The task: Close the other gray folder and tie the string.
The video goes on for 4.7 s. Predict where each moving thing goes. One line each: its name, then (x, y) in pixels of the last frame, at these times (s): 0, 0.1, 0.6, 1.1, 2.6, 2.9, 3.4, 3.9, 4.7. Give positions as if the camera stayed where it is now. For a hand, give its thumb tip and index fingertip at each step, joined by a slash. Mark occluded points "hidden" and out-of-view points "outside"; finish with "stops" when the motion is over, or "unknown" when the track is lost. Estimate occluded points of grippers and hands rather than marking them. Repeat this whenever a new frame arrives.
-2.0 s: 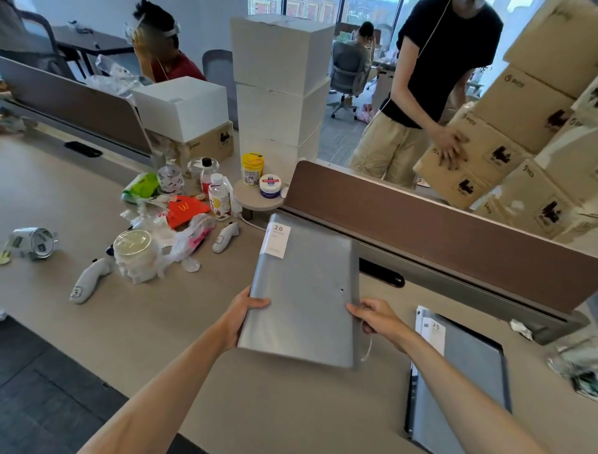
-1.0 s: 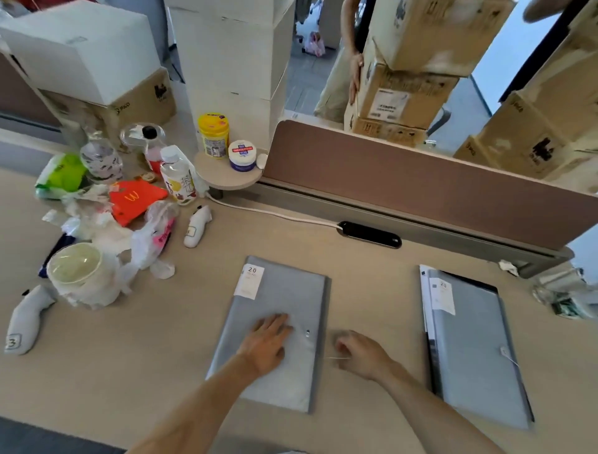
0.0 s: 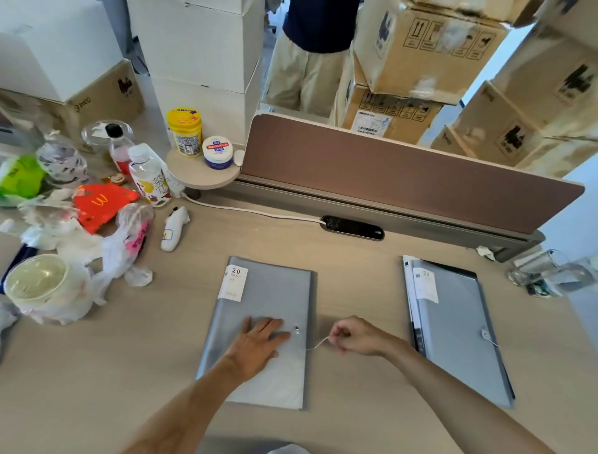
left hand: (264, 377)/(282, 344) (266, 377)/(282, 348) (273, 364)/(292, 338) (276, 359)/(291, 336) (276, 363)/(288, 336) (276, 364)/(288, 337) (276, 370)/(288, 336) (268, 375)/(275, 342) (269, 369)/(275, 338)
right hand: (333, 341)/(333, 345) (320, 332)/(322, 337) (288, 319)/(292, 327) (283, 316)/(287, 323) (285, 307)/(293, 310) (302, 307)/(308, 309) (305, 349)/(307, 347) (284, 334)/(291, 335) (296, 317)/(303, 319)

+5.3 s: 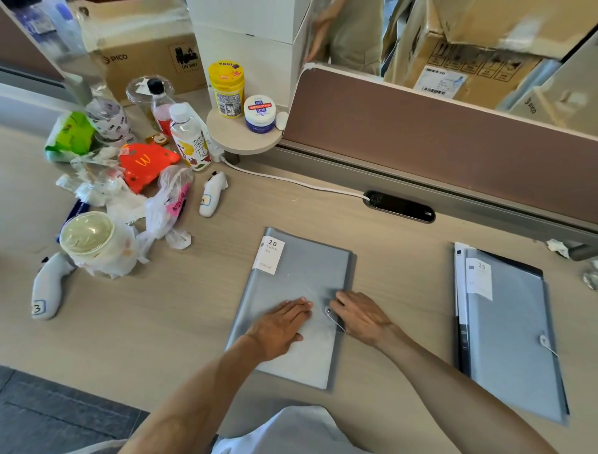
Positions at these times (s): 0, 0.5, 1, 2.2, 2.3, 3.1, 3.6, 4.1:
right hand: (342, 321)/(341, 317) (355, 323)/(341, 316) (336, 316)/(345, 319) (342, 304)/(335, 304) (346, 307)/(335, 303) (317, 305)/(322, 303) (340, 303)/(333, 308) (349, 313)/(340, 311)

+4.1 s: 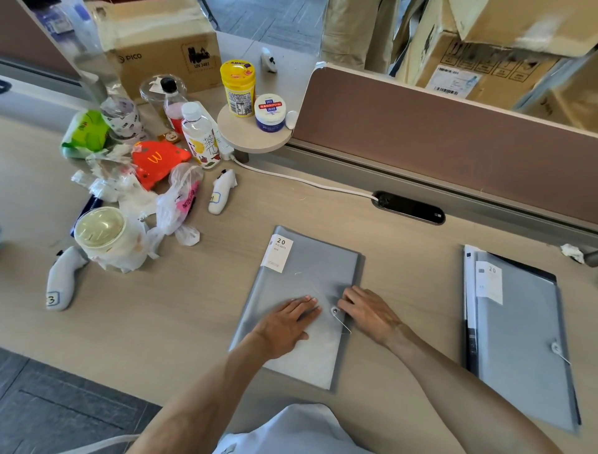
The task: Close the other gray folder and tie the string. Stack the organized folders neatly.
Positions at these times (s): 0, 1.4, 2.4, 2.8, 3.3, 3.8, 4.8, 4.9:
gray folder with string closure: (301, 305) (324, 315) (464, 309) (525, 337) (536, 347) (597, 306) (562, 298) (566, 294)
stack of gray and black folders: (519, 332) (519, 332) (519, 332) (519, 332) (529, 340) (597, 287) (558, 281) (561, 278)
left hand: (307, 337)/(314, 313) (298, 293)/(297, 286) (452, 271)/(434, 265) (506, 302)/(485, 291) (543, 319)/(503, 300) (593, 290)/(581, 237) (514, 309)/(503, 268) (529, 304)/(508, 262)
right hand: (356, 314)/(346, 311) (367, 320)/(364, 297) (524, 306)/(510, 301) (573, 338)/(562, 338) (564, 330)/(549, 337) outside (594, 323)/outside (595, 321)/outside

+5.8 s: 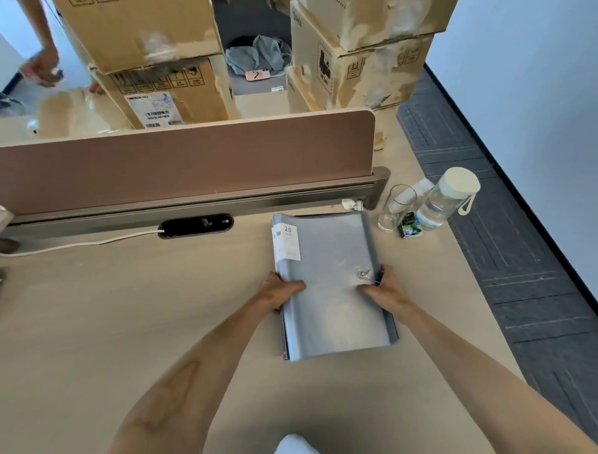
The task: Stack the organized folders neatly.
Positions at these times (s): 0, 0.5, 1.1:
gray folder with string closure: (330, 283) (339, 270) (343, 269)
stack of gray and black folders: (331, 284) (340, 269) (344, 268)
left hand: (306, 283)/(288, 280) (318, 267)/(297, 269) (324, 266)/(299, 266)
right hand: (358, 287)/(371, 271) (363, 271)/(377, 268) (373, 264)/(384, 266)

